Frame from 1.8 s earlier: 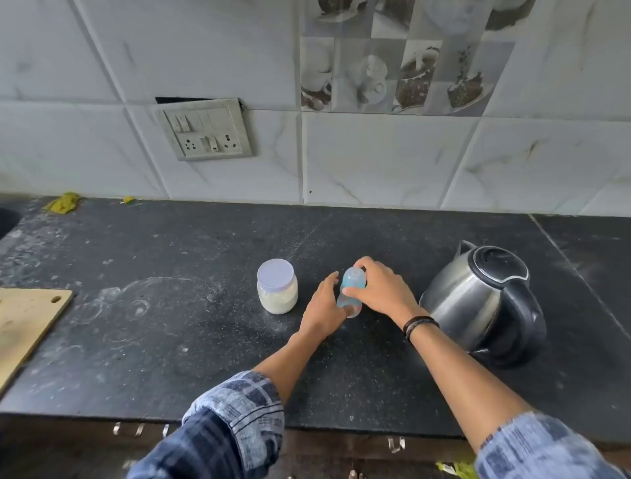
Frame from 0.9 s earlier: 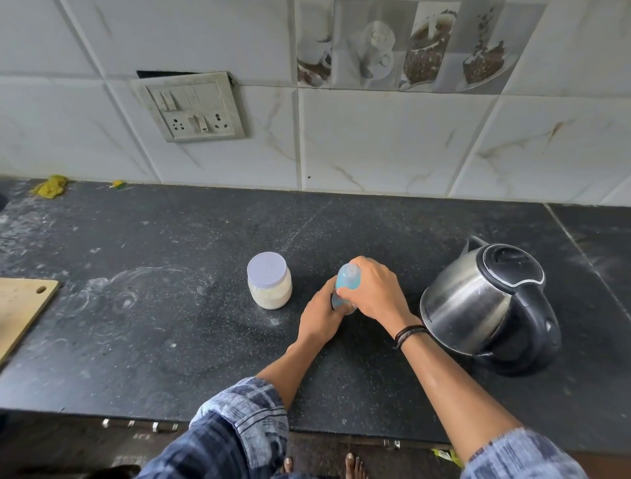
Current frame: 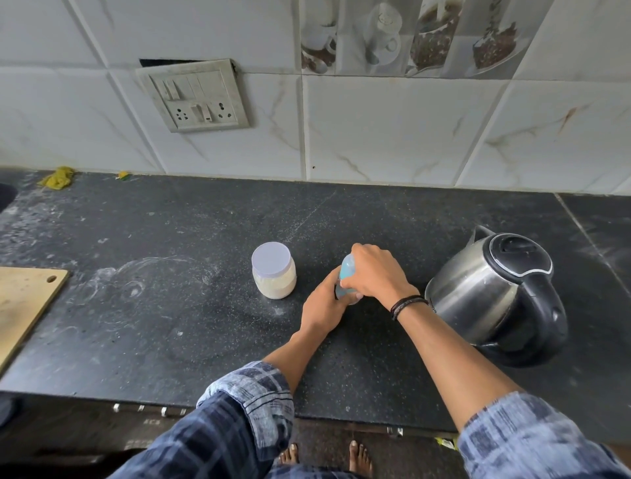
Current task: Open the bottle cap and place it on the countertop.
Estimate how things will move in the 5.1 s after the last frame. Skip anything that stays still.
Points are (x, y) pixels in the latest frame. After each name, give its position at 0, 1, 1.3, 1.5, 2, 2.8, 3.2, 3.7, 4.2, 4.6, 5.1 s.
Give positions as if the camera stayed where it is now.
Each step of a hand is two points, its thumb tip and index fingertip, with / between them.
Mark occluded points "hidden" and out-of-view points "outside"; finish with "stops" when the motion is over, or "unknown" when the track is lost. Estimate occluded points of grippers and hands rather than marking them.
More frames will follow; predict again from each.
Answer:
right hand: (343, 280)/(354, 253) (356, 290)/(344, 266) (338, 287)/(342, 258) (339, 278)/(347, 261) (337, 284)/(341, 256) (343, 289)/(331, 258) (340, 285)/(334, 258) (339, 280)/(341, 256) (344, 277)/(343, 259) (347, 277)/(341, 260) (343, 285)/(339, 259)

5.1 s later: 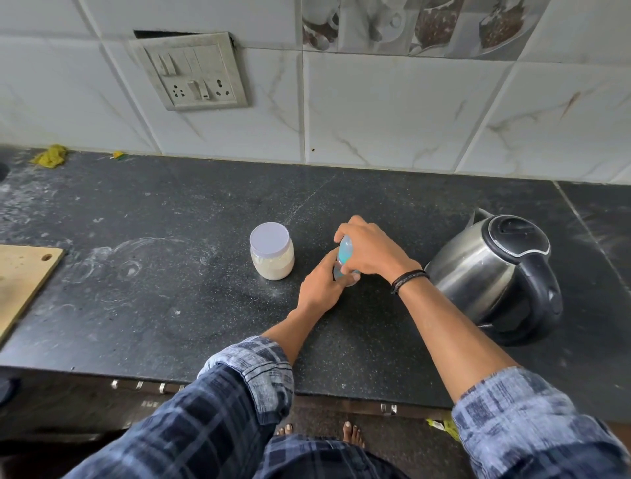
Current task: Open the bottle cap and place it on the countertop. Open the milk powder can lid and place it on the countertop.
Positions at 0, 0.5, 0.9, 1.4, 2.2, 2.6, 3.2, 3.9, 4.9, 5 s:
teal baby bottle cap: (345, 250) (347, 245) (347, 246) (355, 240) (379, 260) (380, 262) (386, 261) stops
clear baby bottle: (344, 273) (344, 271) (344, 271) (345, 265) (355, 263) (362, 262) (376, 274) (281, 249) stops
left hand: (357, 274)/(346, 251) (355, 274)/(344, 250) (355, 274)/(344, 250) (356, 274)/(344, 249) (356, 275)/(342, 249) (359, 279)/(342, 252) (302, 287)/(284, 272) (288, 260)/(255, 236) (283, 258)/(257, 236) (282, 261)/(258, 235)
right hand: (341, 266)/(338, 240) (335, 259)/(339, 235) (336, 259)/(340, 237) (350, 255)/(345, 234) (377, 276)/(379, 252) (372, 277)/(380, 245) (336, 253)/(339, 245) (248, 246)/(278, 222) (253, 248)/(272, 221) (252, 249)/(273, 221)

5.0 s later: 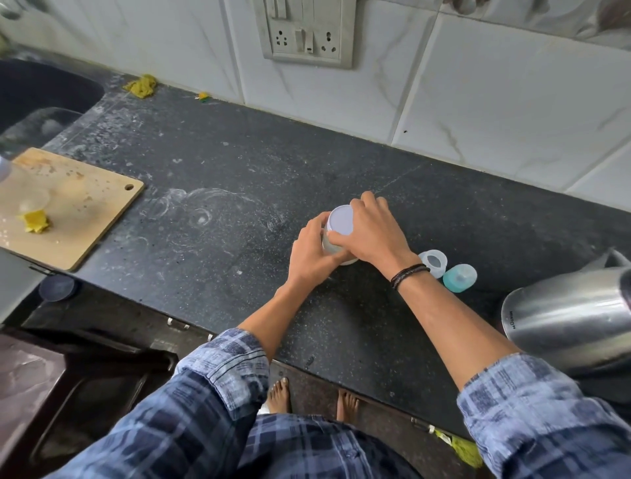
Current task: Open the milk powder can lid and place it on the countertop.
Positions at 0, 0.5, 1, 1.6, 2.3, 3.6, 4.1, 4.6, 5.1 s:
right hand: (329, 230)/(355, 205) (325, 229)/(352, 214) (328, 234)/(351, 212) (332, 234)/(346, 210) (327, 234)/(349, 199) (337, 243)/(331, 199) (331, 231)/(343, 196) (344, 236)/(340, 198) (345, 244)/(336, 199)

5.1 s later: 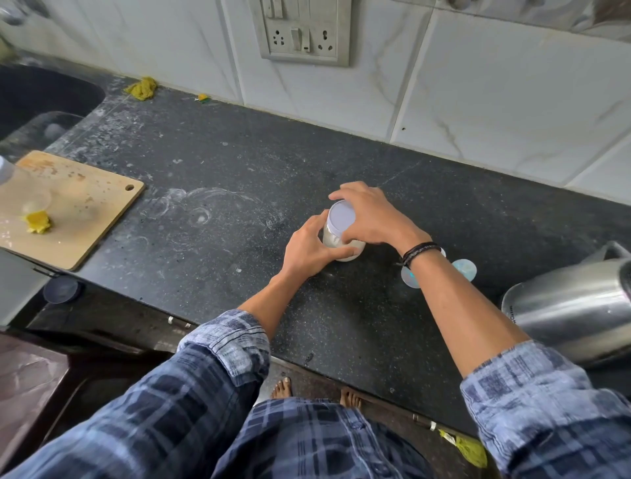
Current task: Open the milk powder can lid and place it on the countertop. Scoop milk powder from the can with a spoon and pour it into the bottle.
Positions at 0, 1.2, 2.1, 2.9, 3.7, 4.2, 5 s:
round lavender jar lid: (343, 215) (343, 215) (376, 266) (360, 294) stops
right hand: (343, 240)/(334, 196) (336, 231)/(338, 195) (362, 281)/(382, 249) (345, 317)/(367, 292) (342, 212)/(340, 209) (353, 206)/(352, 206) (347, 222)/(346, 228)

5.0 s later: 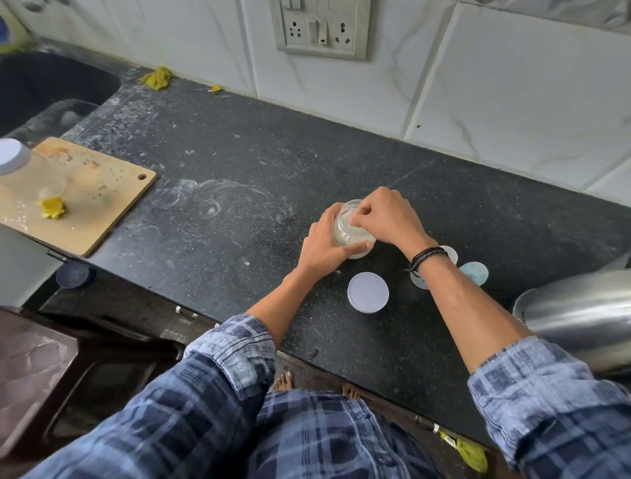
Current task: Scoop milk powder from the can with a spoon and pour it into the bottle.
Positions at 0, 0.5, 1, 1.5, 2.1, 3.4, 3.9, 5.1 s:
small mint green spoon: (350, 221) (361, 221) (365, 225) (366, 224) (366, 220) (358, 221) (369, 217) (364, 217)
right hand: (358, 219)/(357, 225) (373, 210)/(371, 214) (382, 214)/(379, 215) (386, 214)/(385, 213) (390, 215)/(388, 217) (370, 214)/(367, 217) (394, 212)/(391, 213) (382, 203)/(379, 205)

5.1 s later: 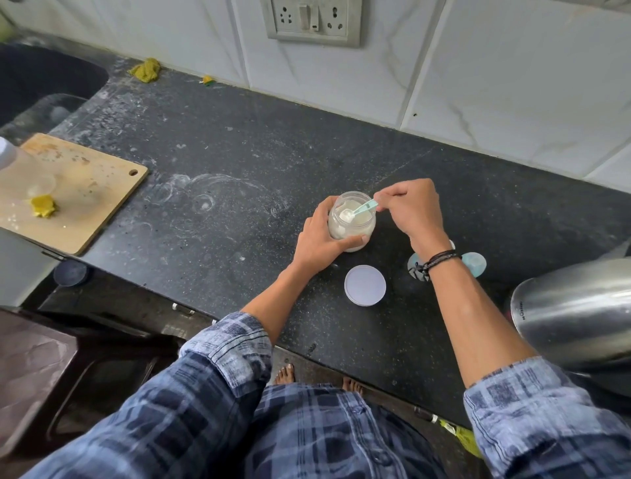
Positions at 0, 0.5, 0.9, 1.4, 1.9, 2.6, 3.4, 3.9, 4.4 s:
small mint green spoon: (360, 209) (365, 211) (365, 213) (363, 210) (351, 211) (342, 210) (367, 213) stops
right hand: (377, 194)/(375, 197) (391, 202)/(387, 207) (387, 205)/(385, 209) (389, 206)/(385, 207) (364, 195)/(359, 198) (353, 196)/(347, 198) (396, 208)/(393, 205) (391, 210)/(390, 206) (390, 210)/(388, 207)

